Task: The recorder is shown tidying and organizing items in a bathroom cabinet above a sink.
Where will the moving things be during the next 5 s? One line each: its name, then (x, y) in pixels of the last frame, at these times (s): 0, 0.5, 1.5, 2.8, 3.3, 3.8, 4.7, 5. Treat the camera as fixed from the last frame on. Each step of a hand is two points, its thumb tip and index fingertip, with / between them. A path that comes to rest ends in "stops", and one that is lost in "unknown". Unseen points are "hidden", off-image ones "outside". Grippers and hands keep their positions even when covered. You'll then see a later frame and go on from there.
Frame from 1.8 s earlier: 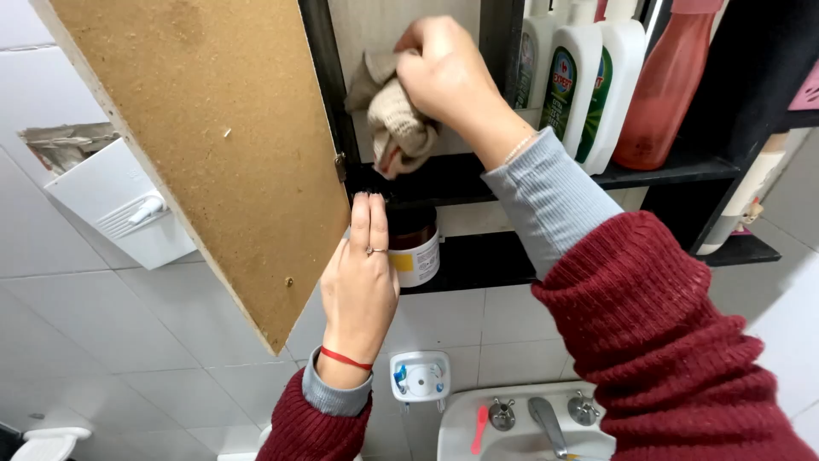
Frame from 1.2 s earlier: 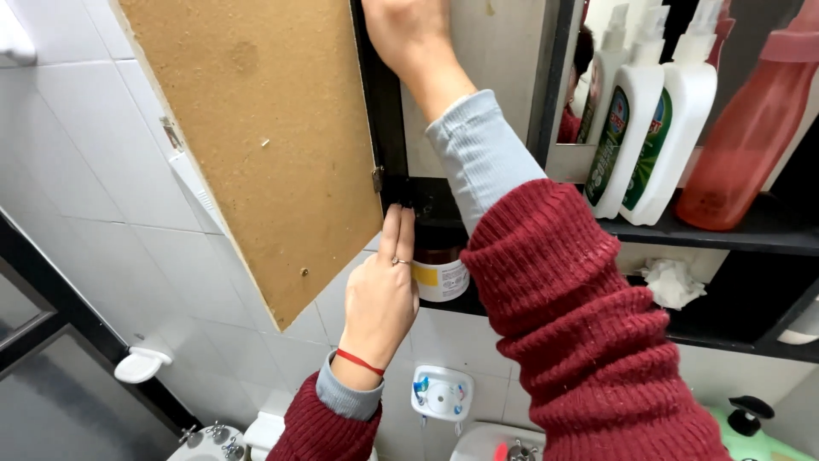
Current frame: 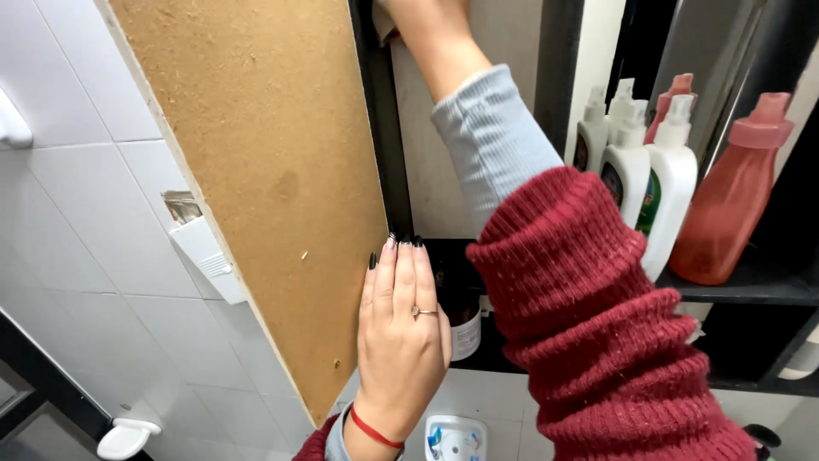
beige cleaning cloth: hidden hidden hidden hidden (386, 187) (418, 227) (457, 383) (455, 372)
left hand: (428, 302)/(416, 246) (415, 300)/(403, 246) (416, 315)/(401, 263) (432, 322)/(428, 266) (417, 323)/(426, 266) (406, 414)/(409, 356) (440, 397)/(441, 351) (444, 404)/(435, 353)

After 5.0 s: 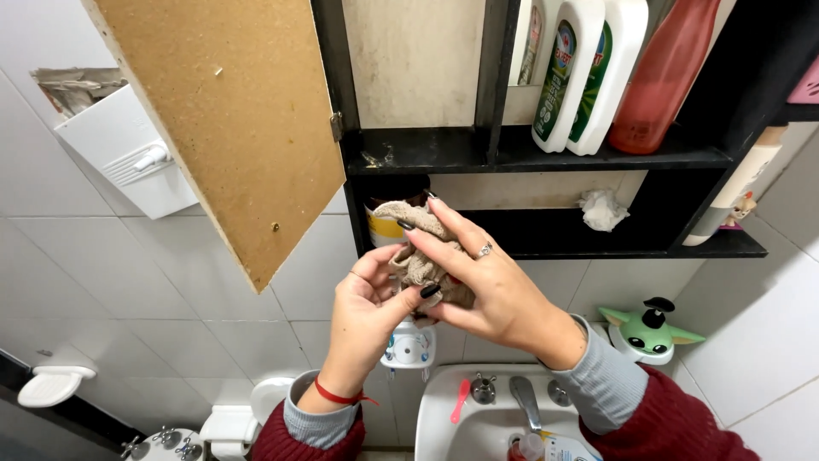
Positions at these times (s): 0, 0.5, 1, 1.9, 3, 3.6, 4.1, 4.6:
beige cleaning cloth: (426, 256) (381, 118) (373, 133) (370, 163) (367, 122) (340, 80) (375, 122) (445, 353)
left hand: (417, 287)/(407, 247) (378, 267)/(360, 226) (380, 256)/(343, 214) (371, 259)/(335, 211) (373, 257)/(336, 208) (375, 258)/(336, 211) (377, 285)/(337, 233) (433, 384)/(423, 337)
right hand: (430, 311)/(411, 236) (401, 123)/(377, 87) (398, 144)/(376, 132) (386, 159)/(353, 162) (405, 108)/(353, 96) (361, 84)/(356, 61) (408, 142)/(391, 95) (461, 370)/(454, 328)

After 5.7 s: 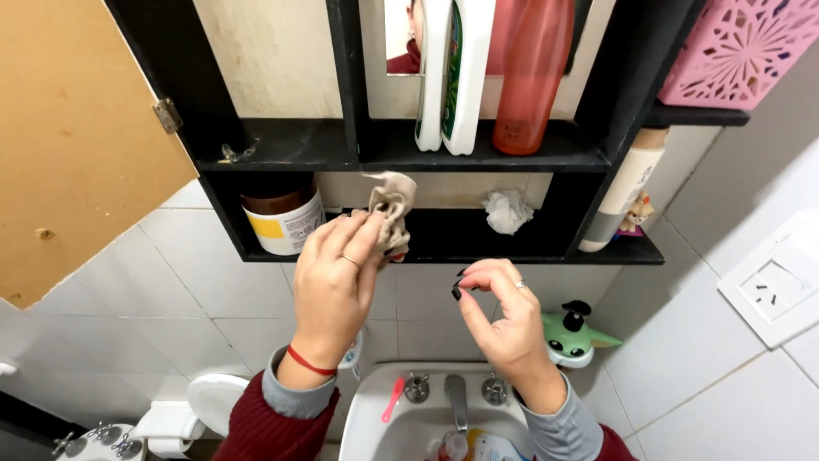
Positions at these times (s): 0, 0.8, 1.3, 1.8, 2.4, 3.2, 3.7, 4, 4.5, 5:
beige cleaning cloth: (392, 215) (425, 225) (422, 212) stops
white spray bottle with green label: (433, 70) (433, 70) (416, 40) (434, 47) (223, 43) (236, 44) (203, 32) (203, 32) (208, 56) (208, 56)
white spray bottle with green label: (466, 72) (466, 72) (453, 52) (472, 59) (273, 55) (262, 50) (247, 42) (243, 42) (244, 53) (244, 53)
left hand: (375, 250)/(377, 214) (422, 248)/(419, 209) (431, 124)/(394, 76) (408, 134)/(395, 90) (198, 132)/(136, 76) (242, 127)/(177, 67) (219, 128)/(164, 71) (227, 140)/(194, 91) (223, 164)/(199, 111) (310, 188)/(297, 146)
right hand: (463, 295)/(468, 285) (452, 151)/(481, 104) (431, 125)/(456, 110) (423, 141)/(441, 120) (215, 139)/(225, 110) (240, 138)/(258, 120) (227, 126)/(237, 79) (212, 116)/(232, 75) (215, 127)/(214, 80) (454, 111)/(452, 103)

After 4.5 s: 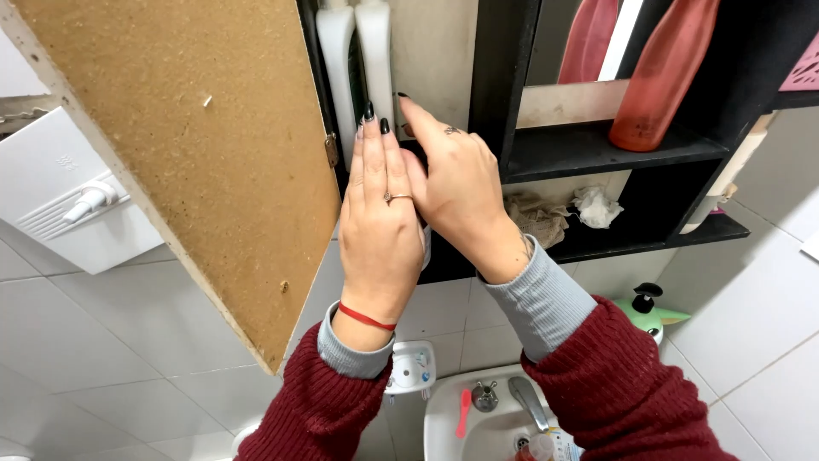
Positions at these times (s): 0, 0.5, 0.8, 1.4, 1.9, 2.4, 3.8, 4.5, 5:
red plastic bottle: (663, 72) (663, 72) (678, 63) (675, 69) (558, 78) (432, 67) (435, 90) stops
left hand: (399, 186)/(386, 134) (518, 202)/(528, 160) (546, 222)/(552, 183) (520, 233)/(521, 201) (455, 237)/(449, 196) (420, 232)/(413, 190) (463, 270)/(464, 233) (570, 301)/(573, 289) (613, 286)/(615, 270)
right hand: (401, 149)/(404, 102) (657, 118)/(664, 110) (652, 131)/(714, 102) (647, 126)/(719, 92) (524, 164)/(611, 96) (422, 141)/(475, 83) (506, 221)/(524, 195) (729, 255)/(759, 245) (708, 226)/(746, 205)

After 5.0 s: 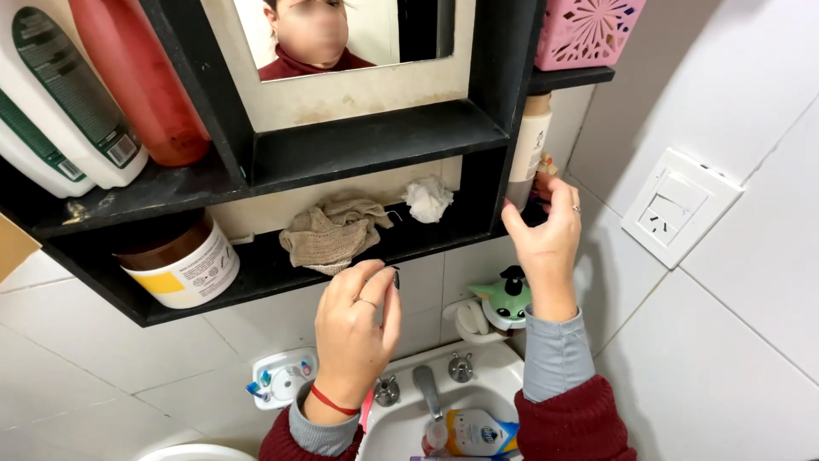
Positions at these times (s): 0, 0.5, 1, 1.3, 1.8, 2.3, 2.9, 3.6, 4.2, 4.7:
beige cleaning cloth: (333, 232) (333, 232) (333, 232) (333, 232) (333, 232) (333, 232) (333, 232) (322, 229) (332, 246) (244, 348)
cream and grey bottle with tan cap: (529, 151) (532, 151) (527, 151) (532, 161) (555, 164) (474, 77) (461, 71) stops
toy dog on pink skateboard: (546, 173) (546, 173) (546, 173) hidden hidden hidden hidden (540, 175) (536, 245) (391, 212)
left hand: (391, 289)/(389, 271) (439, 224)/(439, 198) (429, 213)/(436, 193) (432, 218)/(437, 197) (426, 243)/(426, 221) (376, 267)/(373, 242) (321, 287)/(317, 260) (346, 266)/(330, 220) (321, 270)/(327, 240) (212, 381)/(208, 352)
right hand: (508, 204)/(539, 178) (508, 205)/(539, 182) (509, 206)/(546, 169) (514, 216)/(556, 178) (520, 222)/(560, 195) (445, 139)/(499, 92) (429, 129)/(477, 95) (520, 187)/(551, 165) (523, 260)/(560, 248) (372, 230)/(393, 209)

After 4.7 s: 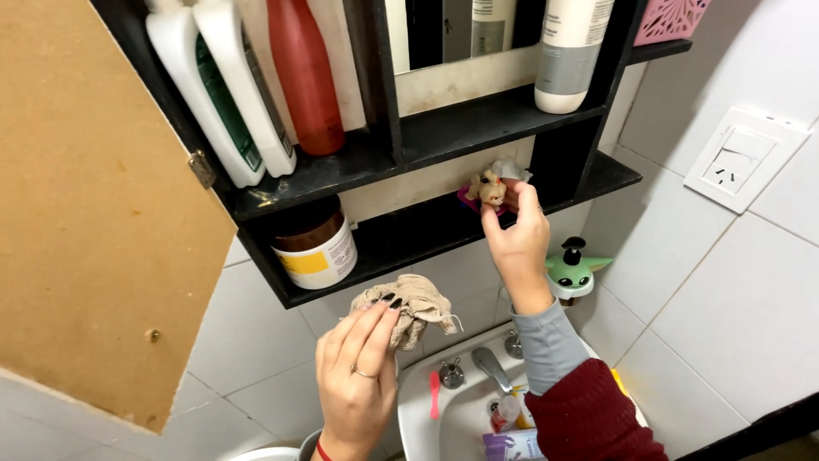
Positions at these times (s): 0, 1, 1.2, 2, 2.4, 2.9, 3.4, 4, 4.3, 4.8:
beige cleaning cloth: (407, 310) (638, 273) (651, 154) (591, 161) (594, 153) (592, 151) (609, 164) (599, 164) (606, 137) (603, 131)
left hand: (384, 342)/(391, 310) (604, 278)/(618, 221) (591, 228)/(590, 180) (575, 216)/(584, 179) stops
right hand: (487, 204)/(506, 182) (659, 274)/(629, 236) (661, 156)/(673, 126) (596, 163)/(596, 140) (604, 156)/(600, 143) (599, 146)/(595, 135) (622, 174)/(619, 156) (619, 160)/(613, 136) (605, 141)/(608, 132) (620, 136)/(615, 129)

